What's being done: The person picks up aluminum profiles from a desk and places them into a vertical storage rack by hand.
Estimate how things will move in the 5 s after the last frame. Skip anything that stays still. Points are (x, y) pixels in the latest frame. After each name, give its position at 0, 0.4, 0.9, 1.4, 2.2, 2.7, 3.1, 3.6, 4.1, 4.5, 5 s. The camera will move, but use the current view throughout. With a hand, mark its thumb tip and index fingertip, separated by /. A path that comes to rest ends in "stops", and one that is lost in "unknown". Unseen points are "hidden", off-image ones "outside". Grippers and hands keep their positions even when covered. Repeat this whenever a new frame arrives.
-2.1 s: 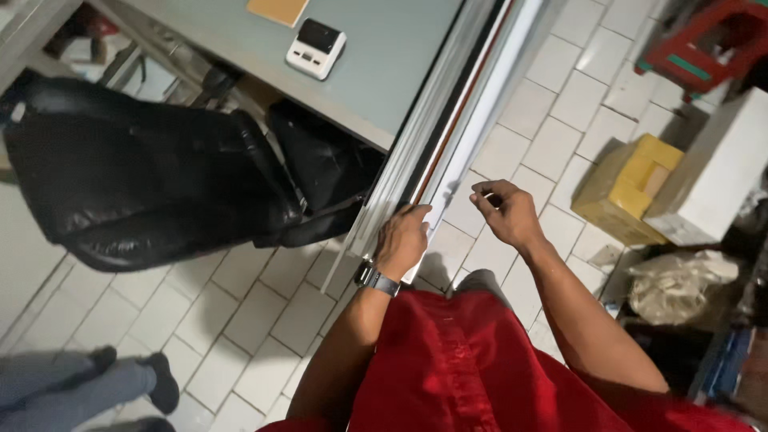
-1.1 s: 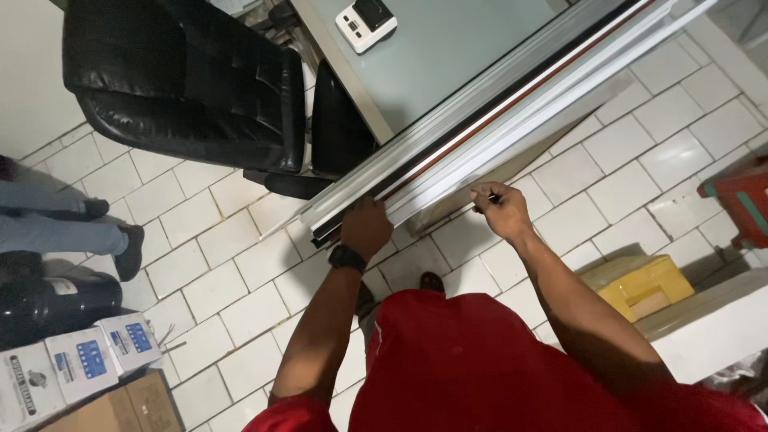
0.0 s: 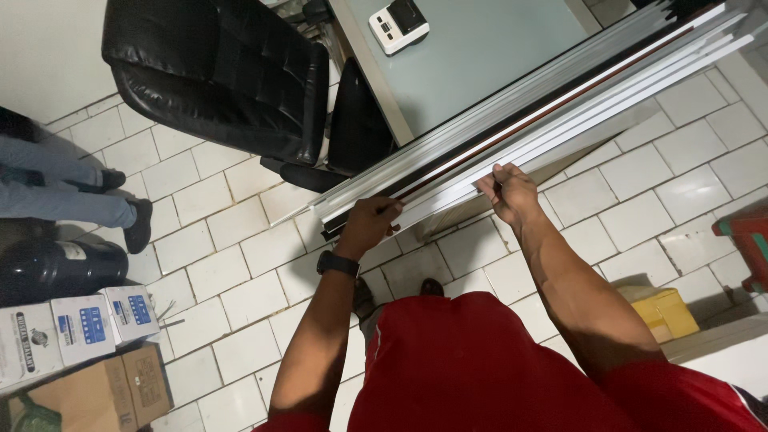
white aluminum profile: (562, 134) (575, 128) (560, 108) (550, 96) (565, 102) (565, 97) (585, 125) (586, 153) (580, 151) (576, 148) (573, 151)
white aluminum profile: (546, 130) (546, 130) (546, 130) (546, 130) (546, 130) (546, 130) (546, 130) (546, 130) (489, 198) (500, 204) (598, 219)
left hand: (401, 207)/(404, 205) (409, 222)/(409, 210) (426, 223)/(429, 208) (454, 203)/(459, 187) (451, 201)/(462, 184) (455, 193)/(464, 171) (432, 200)/(437, 196) (391, 224)/(394, 227) (389, 226)/(394, 223) (395, 214)/(396, 214) (418, 233)/(425, 220)
right hand: (497, 167)/(495, 172) (499, 172)/(493, 156) (517, 148)/(510, 131) (517, 127)/(516, 104) (530, 131)/(528, 108) (529, 121)/(529, 103) (547, 149)/(548, 137) (547, 176)/(550, 166) (533, 184)/(532, 179) (525, 187)/(523, 183) (514, 191)/(510, 200)

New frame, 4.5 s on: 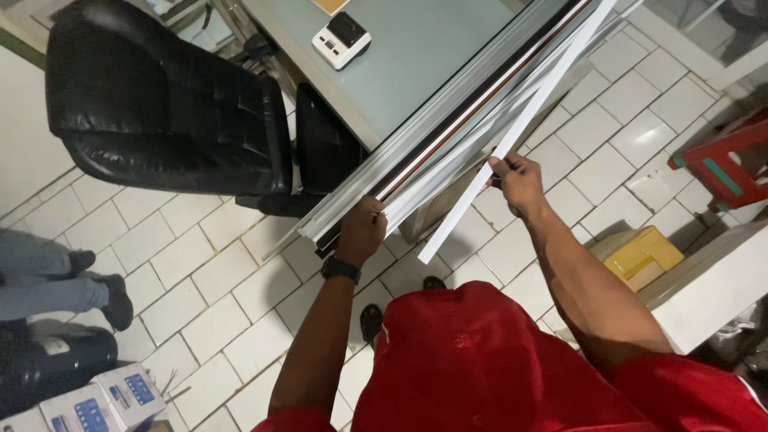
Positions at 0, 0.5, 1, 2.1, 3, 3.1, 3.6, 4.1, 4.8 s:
white aluminum profile: (528, 115) (529, 118) (528, 123) (540, 55) (542, 27) (542, 24) (550, 24) (552, 26) (560, 64)
white aluminum profile: (486, 127) (528, 113) (535, 117) (539, 51) (539, 22) (540, 19) (540, 18) (555, 21) (560, 63)
left hand: (380, 215)/(381, 215) (407, 226)/(410, 211) (426, 247)/(428, 228) (462, 173)/(445, 164) (471, 128)/(472, 126) (468, 130)/(470, 129) (465, 131)/(458, 129) (469, 142)/(465, 126) (449, 157)/(435, 176)
right hand: (493, 160)/(490, 157) (485, 167)/(483, 176) (481, 172)/(481, 182) (502, 104)/(504, 90) (501, 97)/(503, 78) (503, 96)/(505, 78) (502, 98)/(505, 81) (506, 90)/(501, 67) (590, 39)/(575, 46)

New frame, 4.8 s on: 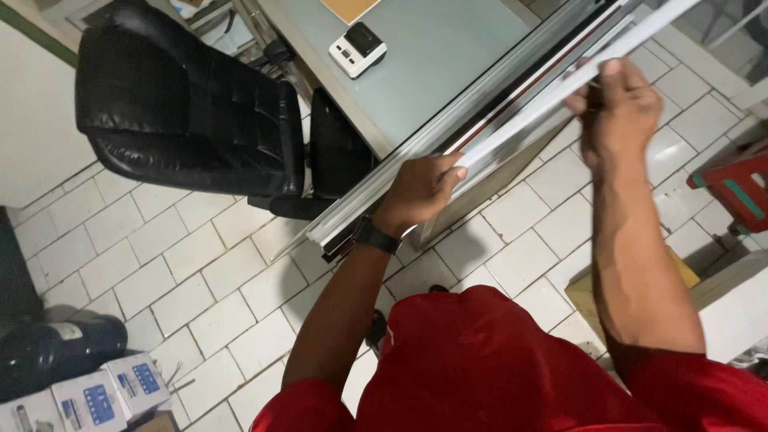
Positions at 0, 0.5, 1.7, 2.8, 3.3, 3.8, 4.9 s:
white aluminum profile: (576, 82) (584, 116) (570, 111) (557, 128) (553, 127) (546, 125) (563, 90)
white aluminum profile: (576, 82) (584, 116) (570, 111) (557, 128) (553, 127) (546, 125) (563, 90)
black aluminum profile: (480, 118) (480, 118) (480, 118) (480, 118) (469, 121) (475, 121) (581, 70)
black aluminum profile: (480, 118) (480, 118) (480, 118) (480, 118) (469, 121) (475, 121) (581, 70)
left hand: (459, 169)/(445, 186) (394, 195)/(394, 200) (377, 215)/(374, 226) (376, 214)/(367, 214) (365, 208)/(361, 206) (360, 204)/(355, 201) (433, 216)/(426, 200)
right hand: (608, 59)/(593, 64) (621, 86)/(621, 108) (562, 116)/(562, 110) (554, 130)/(553, 128) (550, 130)/(550, 127) (539, 134)/(540, 131) (546, 106)/(542, 93)

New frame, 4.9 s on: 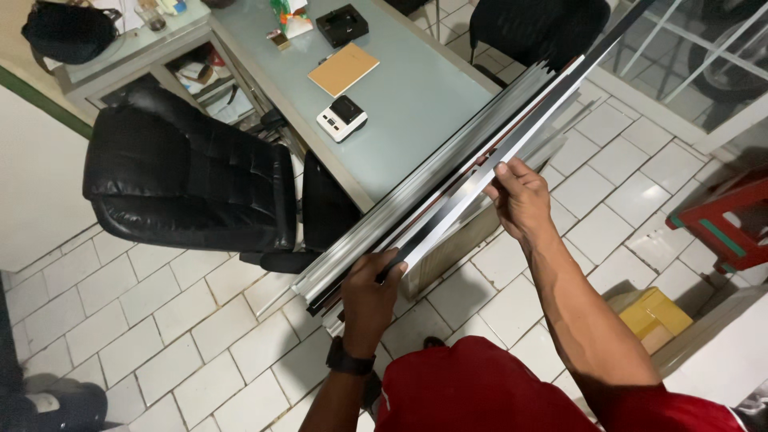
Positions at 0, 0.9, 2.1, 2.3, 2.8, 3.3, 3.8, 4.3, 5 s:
white aluminum profile: (510, 151) (546, 143) (542, 124) (549, 114) (546, 101) (537, 99) (544, 100) (526, 110) (489, 121)
white aluminum profile: (510, 151) (546, 143) (542, 124) (549, 114) (547, 110) (546, 105) (544, 100) hidden hidden
black aluminum profile: (516, 137) (547, 123) (543, 108) (548, 102) (543, 97) (532, 91) (526, 90) (523, 91) (469, 101)
black aluminum profile: (516, 137) (547, 126) (542, 110) (559, 127) (551, 115) (542, 107) (530, 97) (525, 101) (495, 114)
left hand: (404, 265)/(397, 251) (418, 262)/(409, 252) (414, 237)/(407, 230) (419, 241)/(409, 231) (411, 237)/(398, 225) (403, 245)/(384, 232) (399, 244)/(381, 240) (399, 242)/(379, 237) (375, 240)/(363, 225)
right hand: (498, 165)/(494, 154) (525, 158)/(523, 145) (515, 139)/(517, 131) (511, 132)/(517, 132) (508, 123)/(505, 106) (488, 126)/(493, 120) (493, 132)/(493, 117) (495, 142)/(490, 121) (468, 131)/(469, 118)

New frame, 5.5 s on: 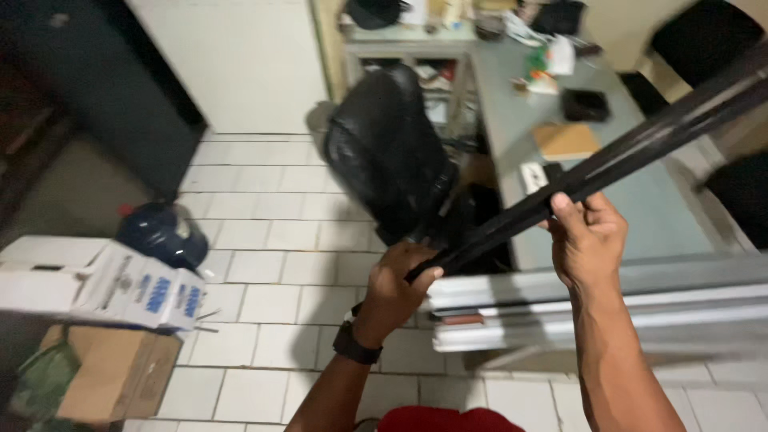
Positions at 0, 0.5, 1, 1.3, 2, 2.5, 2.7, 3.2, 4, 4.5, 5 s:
black aluminum profile: (588, 168) (297, 116) (224, 41) outside outside outside outside outside outside outside outside
black aluminum profile: (594, 180) (347, 133) (270, 69) (230, 18) outside outside outside outside outside stops
left hand: (436, 271)/(433, 252) (231, 213)/(237, 203) (214, 118)/(214, 100) (182, 68)/(180, 54) (136, 9)/outside outside outside outside outside outside outside
right hand: (558, 196)/(559, 191) (338, 145)/(345, 135) (260, 95)/(264, 93) (207, 36)/(215, 52) outside outside outside outside outside stops

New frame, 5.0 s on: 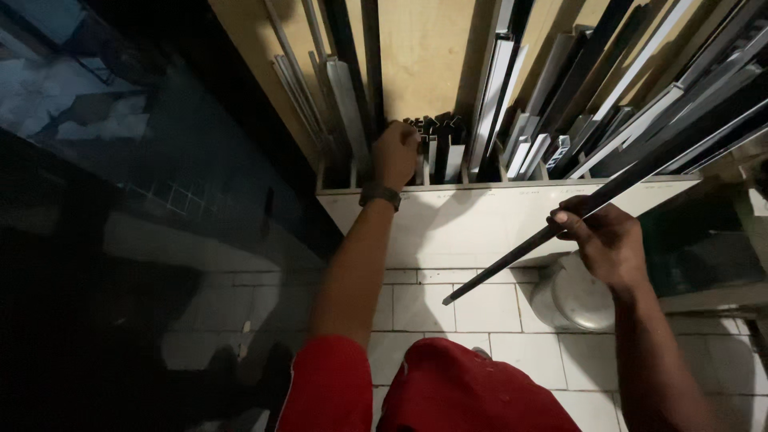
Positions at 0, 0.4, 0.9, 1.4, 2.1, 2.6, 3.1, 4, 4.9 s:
white aluminum profile: hidden hidden (585, 173) (604, 177) (628, 182) (654, 168) (741, 138) outside (761, 191)
white aluminum profile: hidden hidden hidden (604, 177) (628, 182) (654, 168) (741, 138) outside (761, 191)
black aluminum profile: (612, 190) (597, 179) (578, 165) (593, 172) (617, 177) (640, 164) (715, 128) (667, 36) hidden
left hand: (413, 136)/(417, 135) (476, 181)/(482, 182) (535, 226)/(540, 193) (567, 223)/(570, 184) (586, 226)/(589, 186) (617, 207)/(637, 178) (696, 159)/(718, 108) (655, 78)/(655, 19) (659, 122)/(662, 118)
right hand: (558, 215)/(559, 213) (537, 214)/(540, 213) (546, 199)/(552, 195) (581, 199)/(581, 178) (602, 199)/(598, 186) (632, 181)/(632, 192) (739, 139)/(728, 136) outside (707, 232)/(706, 220)

